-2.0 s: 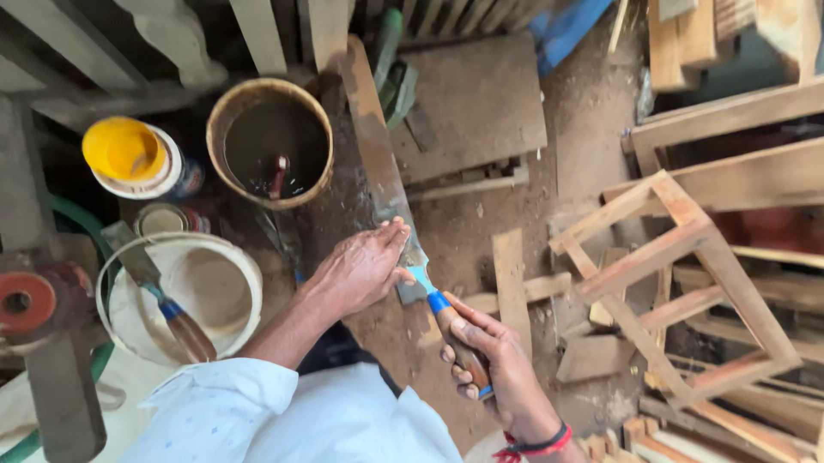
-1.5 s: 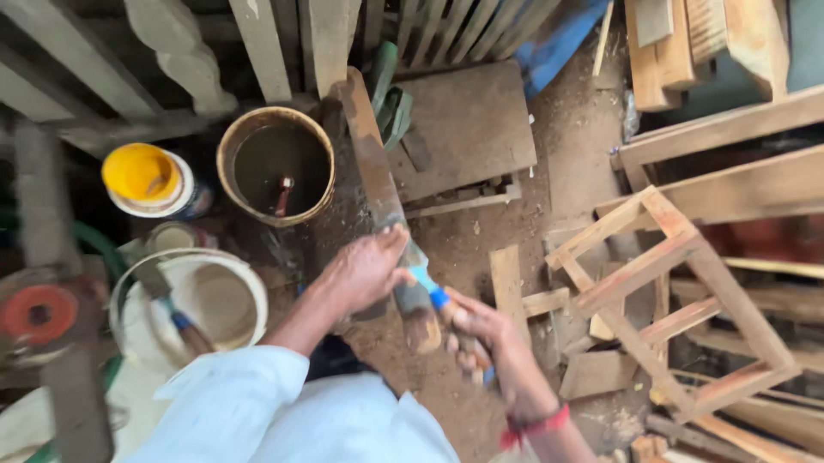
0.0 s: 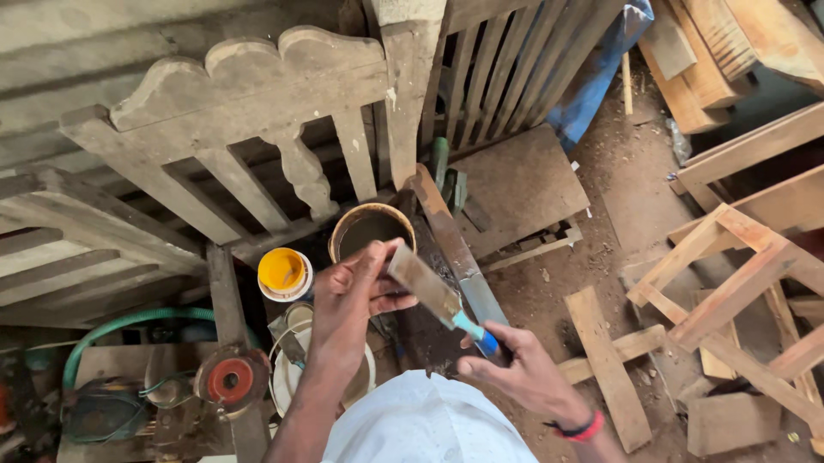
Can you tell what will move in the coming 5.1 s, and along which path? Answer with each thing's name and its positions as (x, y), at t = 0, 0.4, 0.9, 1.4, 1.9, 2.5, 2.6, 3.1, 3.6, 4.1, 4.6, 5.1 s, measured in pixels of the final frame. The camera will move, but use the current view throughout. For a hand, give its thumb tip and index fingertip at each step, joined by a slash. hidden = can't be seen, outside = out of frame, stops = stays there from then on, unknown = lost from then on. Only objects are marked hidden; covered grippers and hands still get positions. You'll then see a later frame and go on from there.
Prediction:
wide chisel with wooden handle and blue collar: (466, 323) (433, 325) (443, 315) (490, 330) (518, 341) (512, 337) (513, 337) (500, 327) (480, 319) (524, 335) (551, 361) (583, 383)
left hand: (382, 250)/(404, 247) (410, 271)/(405, 242) (423, 279)/(417, 240) (498, 312)/(499, 261) (522, 314)/(520, 265) (496, 251)/(492, 230) (498, 255)/(493, 231) (485, 255)/(479, 238) (408, 248)/(415, 254) (397, 237)/(392, 236) (494, 297)/(496, 292) (510, 345)/(488, 300)
right hand: (463, 367)/(472, 354) (422, 362)/(432, 373) (427, 344)/(440, 360) (457, 349)/(458, 362) (480, 356)/(493, 377) (487, 367)/(489, 380) (490, 368)/(488, 380) (484, 350)/(486, 362) (482, 335)/(499, 342) (528, 349)/(540, 346) (563, 379)/(573, 380) (595, 406)/(604, 409)

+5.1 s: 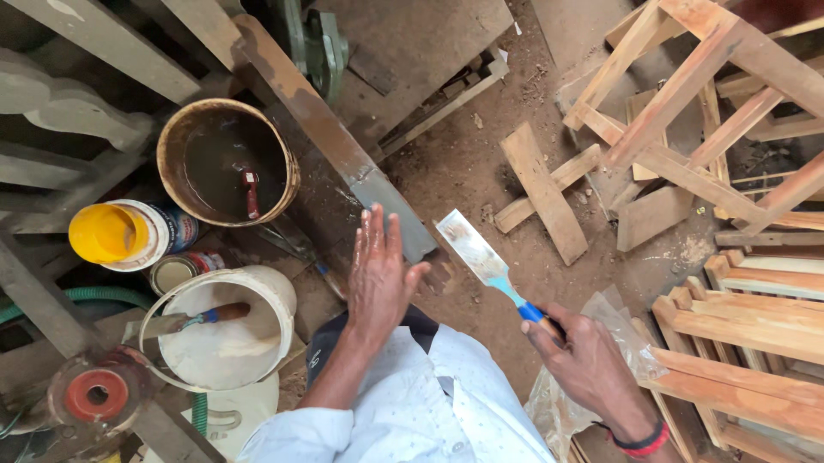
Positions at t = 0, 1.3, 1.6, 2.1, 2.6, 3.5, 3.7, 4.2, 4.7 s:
wide chisel with wooden handle and blue collar: (512, 296) (463, 289) (478, 300) (473, 293) (472, 301) (453, 281) (462, 285) (473, 299) (470, 309)
left hand: (426, 264)/(391, 215) (439, 283)/(408, 230) (453, 286)/(417, 228) (452, 283)/(416, 232) (446, 292)/(410, 242) (429, 276)/(394, 220) (441, 277)/(414, 227) (442, 291)/(418, 248) (449, 293)/(413, 242)
right hand: (526, 323)/(537, 318) (504, 315)/(481, 292) (511, 321)/(498, 307) (514, 313)/(499, 302) (502, 319)/(490, 305) (488, 308)/(470, 288) (487, 304)/(468, 273) (499, 321)/(488, 298) (484, 294)/(459, 272)

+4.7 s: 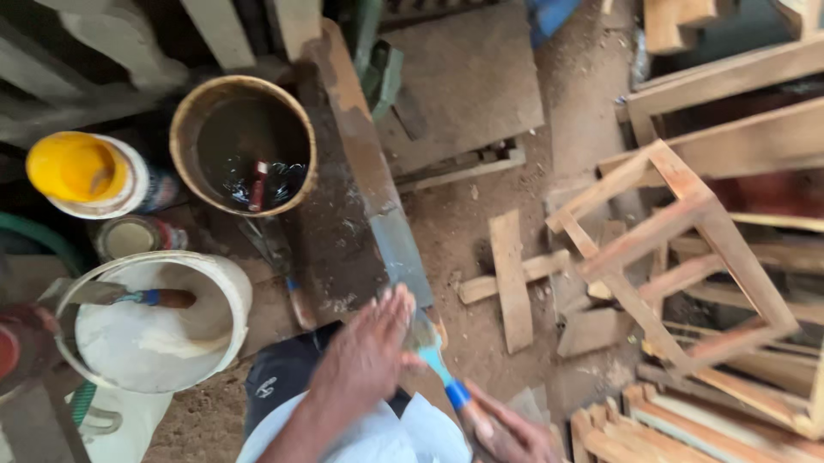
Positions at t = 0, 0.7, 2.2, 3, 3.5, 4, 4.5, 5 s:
wide chisel with wooden handle and blue collar: (449, 382) (422, 304) (419, 311) (416, 315) (408, 301) (413, 290) (407, 303) (412, 296)
left hand: (429, 357)/(405, 291) (397, 294)/(377, 231) (389, 305)/(383, 264) (375, 307)/(375, 293) (380, 291)/(371, 254) (388, 279)/(372, 223) (383, 290)/(368, 228) (386, 276)/(374, 220)
right hand: (474, 376)/(448, 340) (456, 340)/(436, 312) (458, 360)/(434, 336) (456, 358)/(440, 323) (449, 345)/(431, 319) (448, 338)/(433, 316) (443, 336)/(425, 309) (446, 332)/(428, 304)

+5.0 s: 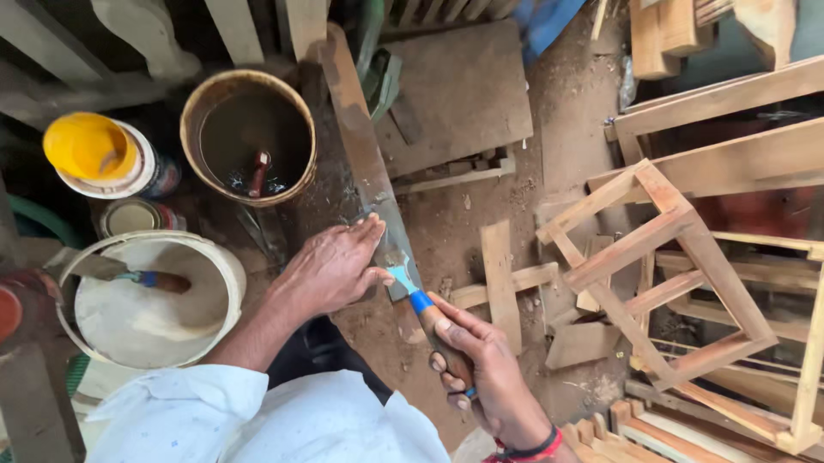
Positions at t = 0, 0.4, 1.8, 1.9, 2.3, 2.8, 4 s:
wide chisel with wooden handle and blue collar: (413, 292) (433, 356) (429, 294) (446, 351) (473, 336) (460, 334) (466, 356)
left hand: (388, 273)/(379, 218) (399, 346)/(397, 330) (392, 288)/(393, 268) (421, 338)/(407, 275) (405, 317)/(380, 244) (389, 295)/(367, 236) (440, 335)/(423, 277)
right hand: (447, 326)/(428, 300) (461, 374)/(449, 340) (465, 332)/(445, 306) (474, 389)/(463, 352) (506, 383)/(487, 350) (498, 376)/(479, 343) (482, 362)/(464, 337)

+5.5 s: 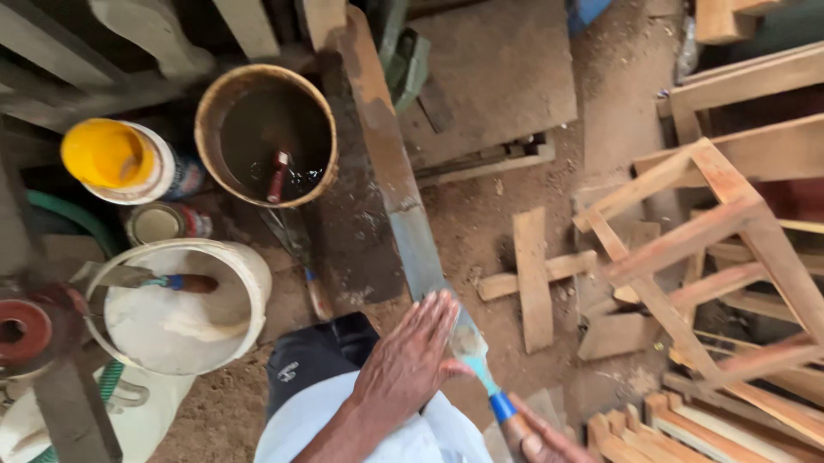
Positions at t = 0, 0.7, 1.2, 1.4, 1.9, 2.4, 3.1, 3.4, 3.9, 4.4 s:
wide chisel with wooden handle and blue collar: (493, 391) (462, 311) (450, 296) (478, 384) (473, 369) (467, 361) (477, 409) (454, 314) stops
left hand: (469, 372)/(448, 301) (437, 296)/(423, 242) (426, 279)/(413, 226) (455, 363)/(432, 301) (446, 354)/(435, 306) (437, 346)/(427, 304) (454, 381)/(438, 314) (428, 307)/(427, 269) (426, 296)/(416, 241) (425, 288)/(416, 237)
right hand: (525, 436)/(510, 401) (501, 347)/(480, 327) (488, 326)/(470, 306) (492, 379)/(473, 340) (493, 378)/(475, 345) (498, 385)/(480, 350) (503, 428)/(490, 387) (488, 361)/(472, 333) (492, 355)/(471, 328) (485, 344)/(466, 319)

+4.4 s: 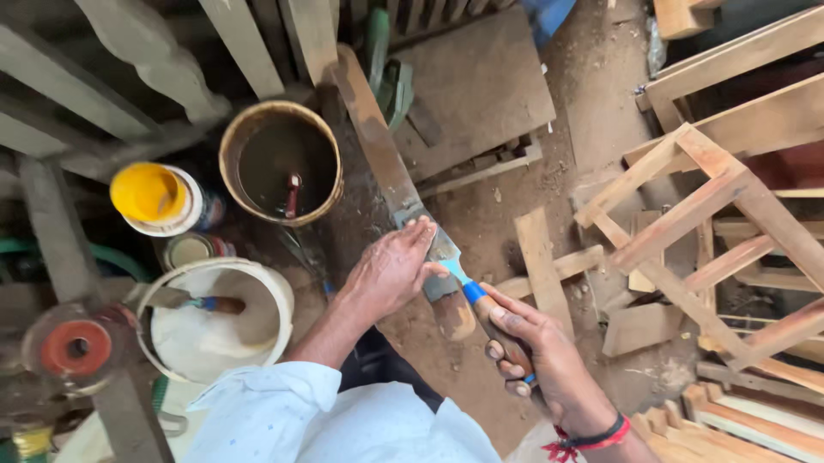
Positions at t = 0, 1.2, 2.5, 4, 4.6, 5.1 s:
wide chisel with wooden handle and blue collar: (466, 283) (475, 275) (494, 370) (459, 282) (453, 296) (450, 273)
left hand: (442, 265)/(430, 218) (448, 270)/(435, 221) (470, 346)/(456, 290) (437, 274)/(417, 224) (431, 285)/(411, 237) (429, 266)/(408, 219)
right hand: (501, 307)/(483, 290) (509, 313)/(491, 291) (516, 372)/(492, 346) (490, 318)/(471, 295) (492, 333)/(474, 311) (485, 301)/(469, 281)

